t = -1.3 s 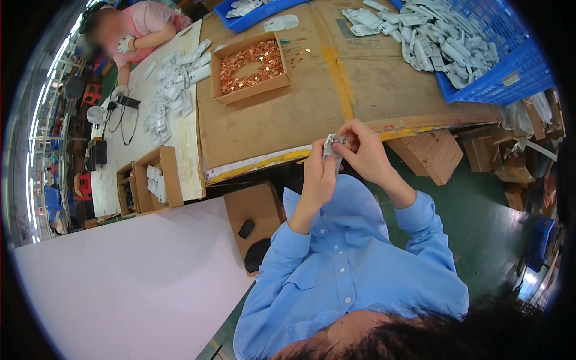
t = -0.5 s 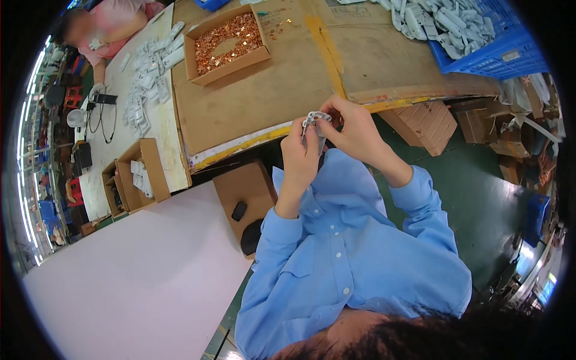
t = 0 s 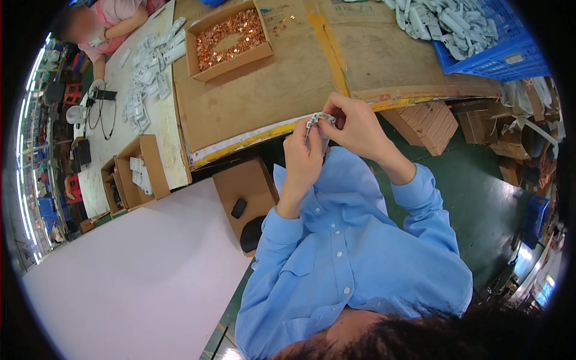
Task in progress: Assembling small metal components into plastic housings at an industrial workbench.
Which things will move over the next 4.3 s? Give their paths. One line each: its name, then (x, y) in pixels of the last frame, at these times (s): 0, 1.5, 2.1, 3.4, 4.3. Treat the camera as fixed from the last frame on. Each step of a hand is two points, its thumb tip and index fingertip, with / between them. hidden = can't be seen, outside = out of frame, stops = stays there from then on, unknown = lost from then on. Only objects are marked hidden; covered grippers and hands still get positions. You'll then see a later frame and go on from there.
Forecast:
white plastic housing: (319, 130) (185, 129) (136, 104) hidden hidden
white plastic housing: hidden outside (347, 6) (232, 108) (228, 108)
left hand: (316, 126)/(322, 122) (186, 134)/(188, 133) (140, 102)/(128, 109) (238, 108)/(232, 101) (234, 107)/(229, 100)
right hand: (322, 123)/(330, 118) (350, 12)/(349, 1) (345, 16)/(344, 12) (226, 46)/(226, 45) (223, 41)/(227, 38)

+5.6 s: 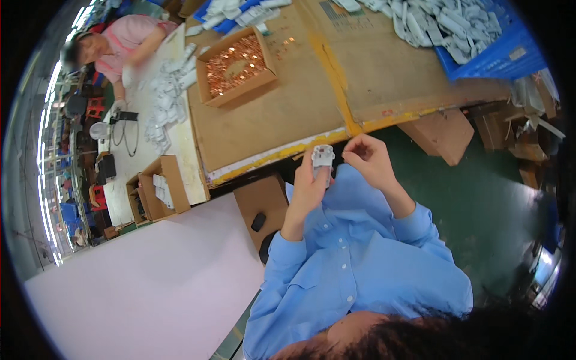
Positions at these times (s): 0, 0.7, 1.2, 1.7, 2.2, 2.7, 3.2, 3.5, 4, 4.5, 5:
white plastic housing: (322, 162) (333, 161) (330, 167) (329, 169) (332, 169) (334, 169) (317, 165) (223, 152) (157, 135) hidden hidden
white plastic housing: hidden hidden hidden hidden hidden hidden hidden hidden (342, 2) (340, 9) (255, 135)
left hand: (327, 165)/(324, 151) (335, 169)/(337, 153) (328, 166)/(335, 160) (329, 170)/(334, 163) (332, 170)/(337, 163) (335, 171)/(339, 162) (315, 171)/(316, 163) (224, 157)/(223, 155) (163, 133)/(155, 140) (203, 147)/(196, 143) (254, 139)/(260, 134)
right hand: (345, 155)/(346, 152) (337, 161)/(340, 155) (336, 166)/(341, 157) (334, 166)/(340, 159) (337, 165)/(342, 160) (339, 168)/(344, 160) (325, 157)/(330, 148) (358, 71)/(362, 64) (360, 16)/(356, 9) (350, 23)/(350, 22) (280, 155)/(275, 149)

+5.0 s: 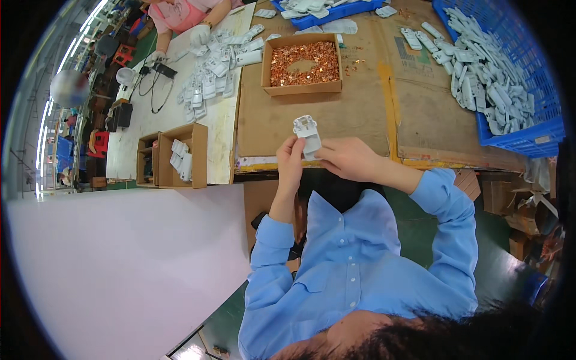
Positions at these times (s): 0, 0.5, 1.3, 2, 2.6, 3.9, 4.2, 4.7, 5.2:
white plastic housing: (307, 136) (289, 122) (285, 123) (335, 153) (356, 184) (373, 187) stops
small copper contact: hidden hidden hidden (385, 164) (384, 190) (375, 180) (376, 181) hidden hidden
left hand: (302, 139)/(309, 137) (283, 121)/(285, 118) (280, 121)/(280, 118) (338, 154)/(339, 144) (358, 185)/(360, 173) (369, 200)/(376, 177) (370, 200)/(378, 178) (372, 187)/(375, 184) (371, 188)/(376, 184)
right hand: (327, 164)/(325, 156) (303, 67)/(303, 65) (297, 72)/(299, 68) (388, 166)/(387, 165) (386, 188)/(386, 186) (378, 185)/(381, 183) stops

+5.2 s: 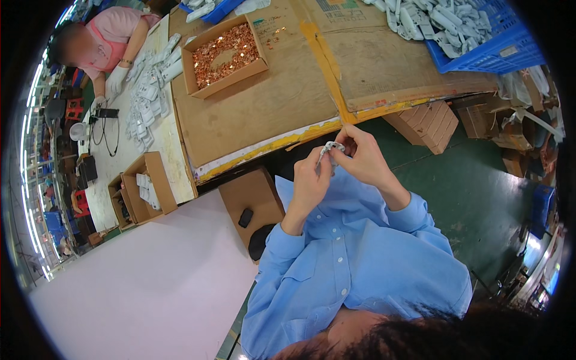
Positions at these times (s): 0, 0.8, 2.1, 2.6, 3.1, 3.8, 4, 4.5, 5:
white plastic housing: (330, 155) (328, 156) (138, 117) hidden hidden hidden hidden hidden hidden
white plastic housing: outside outside outside (271, 70) (210, 116) (213, 114) (213, 114) (211, 117) (301, 120)
left hand: (329, 155)/(333, 149) (331, 157)/(334, 152) (142, 117)/(142, 121) (235, 112)/(245, 111) (213, 114)/(212, 109) (218, 115)/(215, 112) (218, 114)/(215, 111) (213, 115)/(209, 109) (301, 118)/(300, 107)
right hand: (334, 150)/(342, 146) (335, 155)/(341, 147) (339, 9)/(342, 6) (302, 95)/(291, 85) (216, 75)/(213, 73) (220, 65)/(221, 65) (221, 64)/(223, 65) (230, 66)/(233, 61) (338, 120)/(338, 121)

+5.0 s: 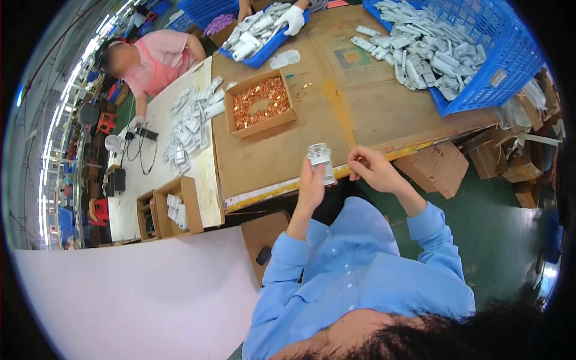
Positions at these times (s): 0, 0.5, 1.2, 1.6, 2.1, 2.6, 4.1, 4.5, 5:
white plastic housing: (321, 164) (338, 181) (339, 181) (336, 186) (338, 185) (337, 185) (185, 151) hidden hidden
white plastic housing: (363, 43) (363, 43) (363, 43) hidden hidden hidden (363, 47) (353, 66) (267, 157)
small copper contact: (348, 163) (339, 171) hidden hidden hidden hidden hidden hidden hidden
left hand: (321, 164)/(321, 154) (337, 181)/(337, 168) (340, 187)/(336, 170) (334, 187)/(336, 174) (336, 183)/(342, 181) (336, 185)/(340, 181) (189, 150)/(187, 154) (200, 142)/(193, 139) (265, 154)/(268, 152)
right hand: (351, 164)/(351, 165) (343, 175)/(344, 172) (343, 177)/(346, 166) (341, 180)/(343, 169) (341, 179)/(347, 174) (343, 182)/(347, 175) (368, 58)/(367, 52) (362, 74)/(358, 69) (285, 169)/(280, 162)

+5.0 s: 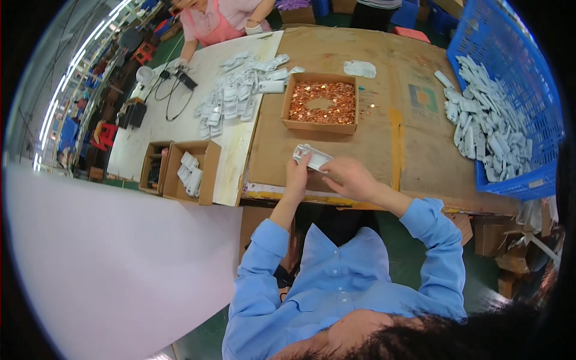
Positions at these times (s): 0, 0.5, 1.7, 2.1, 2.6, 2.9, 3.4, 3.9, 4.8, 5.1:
white plastic housing: (312, 158) (287, 148) (315, 158) (382, 195) (381, 208) (380, 211) (383, 217) (388, 219) (386, 218) (382, 218)
small copper contact: hidden hidden (345, 129) (387, 183) hidden hidden hidden hidden hidden hidden
left hand: (308, 153)/(310, 151) (290, 147)/(290, 145) (315, 151)/(313, 144) (383, 185)/(385, 180) (374, 205)/(381, 196) (370, 211)/(378, 202) (369, 213)/(376, 208) (371, 220)/(377, 214) stops
right hand: (327, 180)/(325, 171) (312, 100)/(315, 98) (347, 133)/(350, 133) (392, 186)/(396, 186) (379, 204)/(383, 201) (380, 205)/(388, 195) (374, 214)/(380, 208) (377, 219)/(383, 215) stops

